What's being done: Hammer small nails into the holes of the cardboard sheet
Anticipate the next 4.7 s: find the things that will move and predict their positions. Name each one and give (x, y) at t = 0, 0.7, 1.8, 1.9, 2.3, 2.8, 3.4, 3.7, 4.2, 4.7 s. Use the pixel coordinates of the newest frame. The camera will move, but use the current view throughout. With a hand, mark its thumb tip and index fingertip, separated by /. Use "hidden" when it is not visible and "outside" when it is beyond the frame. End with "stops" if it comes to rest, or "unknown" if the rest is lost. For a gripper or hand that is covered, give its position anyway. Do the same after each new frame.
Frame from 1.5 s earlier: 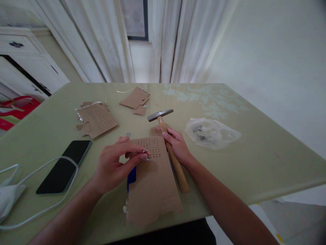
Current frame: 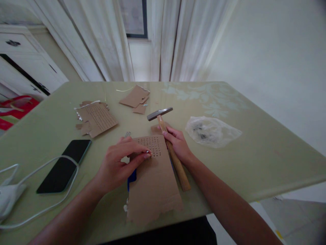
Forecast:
wooden-handled hammer: (170, 145) (174, 141) (198, 200) (210, 204) (209, 201) (218, 210) (192, 197) (187, 189) (180, 135) (183, 142)
left hand: (147, 153)/(150, 154) (149, 153)/(152, 155) (153, 152)/(156, 154) (154, 152)/(156, 153) (153, 154)/(154, 154) (156, 161)/(156, 148) (158, 169)/(156, 147) (158, 170)/(156, 149) (119, 131)/(121, 131) (120, 137)/(119, 140)
right hand: (161, 132)/(157, 130) (165, 129)/(163, 131) (179, 185)/(193, 213) (183, 181)/(195, 207) (182, 178)/(193, 203) (192, 182)/(205, 209) (174, 180)/(181, 199) (174, 181)/(178, 195) (174, 120)/(169, 117) (176, 124)/(170, 122)

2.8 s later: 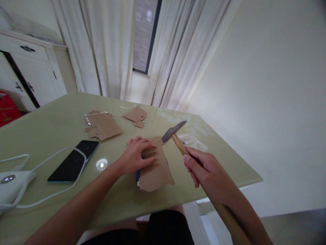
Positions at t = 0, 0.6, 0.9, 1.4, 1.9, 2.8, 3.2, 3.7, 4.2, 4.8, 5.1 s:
wooden-handled hammer: (194, 167) (182, 170) (178, 170) (172, 143) (173, 150) (170, 151) stops
left hand: (156, 159)/(156, 151) (156, 166)/(155, 151) (157, 166)/(155, 152) (124, 138)/(124, 138) (121, 144)/(118, 147) (156, 149)/(152, 151) (156, 153)/(154, 154) stops
right hand: (183, 157)/(188, 170) (172, 163)/(176, 173) (171, 165)/(173, 175) (170, 132)/(165, 131) (169, 137)/(164, 136) (166, 137)/(161, 137) stops

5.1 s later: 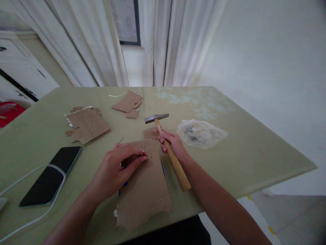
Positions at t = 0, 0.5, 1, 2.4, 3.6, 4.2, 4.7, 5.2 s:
wooden-handled hammer: (168, 147) (195, 172) (206, 202) (186, 191) (174, 149) stops
small nail: hidden hidden hidden hidden (139, 151) (146, 155) stops
left hand: (145, 156)/(146, 157) (148, 156)/(149, 156) (149, 156)/(151, 157) (155, 168)/(153, 149) (134, 149)/(136, 149) (146, 158)/(147, 159) (146, 159)/(147, 161) (147, 159)/(149, 161)
right hand: (159, 131)/(155, 130) (175, 155)/(171, 158) (175, 172)/(187, 193) (168, 181)/(178, 198) (165, 132)/(161, 130) (165, 132)/(160, 131) stops

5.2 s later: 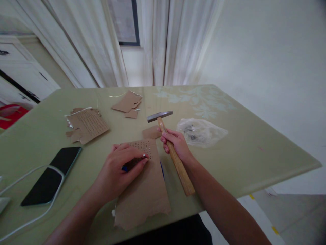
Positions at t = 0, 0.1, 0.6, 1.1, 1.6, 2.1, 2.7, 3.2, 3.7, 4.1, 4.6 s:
wooden-handled hammer: (171, 148) (171, 148) (189, 177) (204, 207) (200, 199) (189, 200) (193, 197) (175, 149) (172, 144) stops
small nail: (145, 157) (147, 156) (151, 156) (153, 154) (154, 155) hidden hidden hidden hidden hidden hidden
small nail: hidden hidden hidden hidden hidden hidden hidden hidden hidden (131, 142) (151, 155)
left hand: (145, 159)/(147, 161) (146, 159)/(148, 161) (150, 158)/(152, 159) (152, 158)/(154, 159) (152, 158)/(153, 161) (151, 158)/(153, 161) (159, 172)/(155, 151) (116, 135)/(124, 131) (125, 150)/(126, 151) (128, 138)/(129, 138) (151, 151)/(153, 156)
right hand: (162, 133)/(157, 132) (161, 133)/(157, 132) (169, 157)/(170, 165) (177, 187)/(184, 205) (174, 183)/(185, 201) (174, 190)/(179, 200) (172, 184)/(176, 196) (164, 131)/(165, 134) stops

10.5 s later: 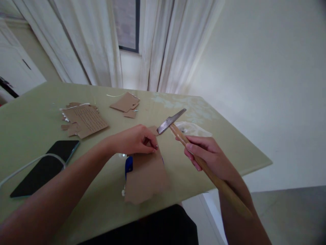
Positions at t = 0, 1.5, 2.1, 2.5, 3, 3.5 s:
wooden-handled hammer: (198, 157) (200, 176) (192, 179) (185, 179) (184, 176) (180, 177)
left hand: (155, 152)/(154, 152) (155, 153)/(155, 151) (155, 155)/(153, 153) (148, 168)/(158, 146) (148, 167)/(155, 148) (146, 170)/(156, 148)
right hand: (184, 144)/(187, 155) (184, 160)/(190, 177) (178, 167)/(186, 184) (175, 167)/(182, 183) (171, 169)/(177, 183) (166, 170)/(172, 184)

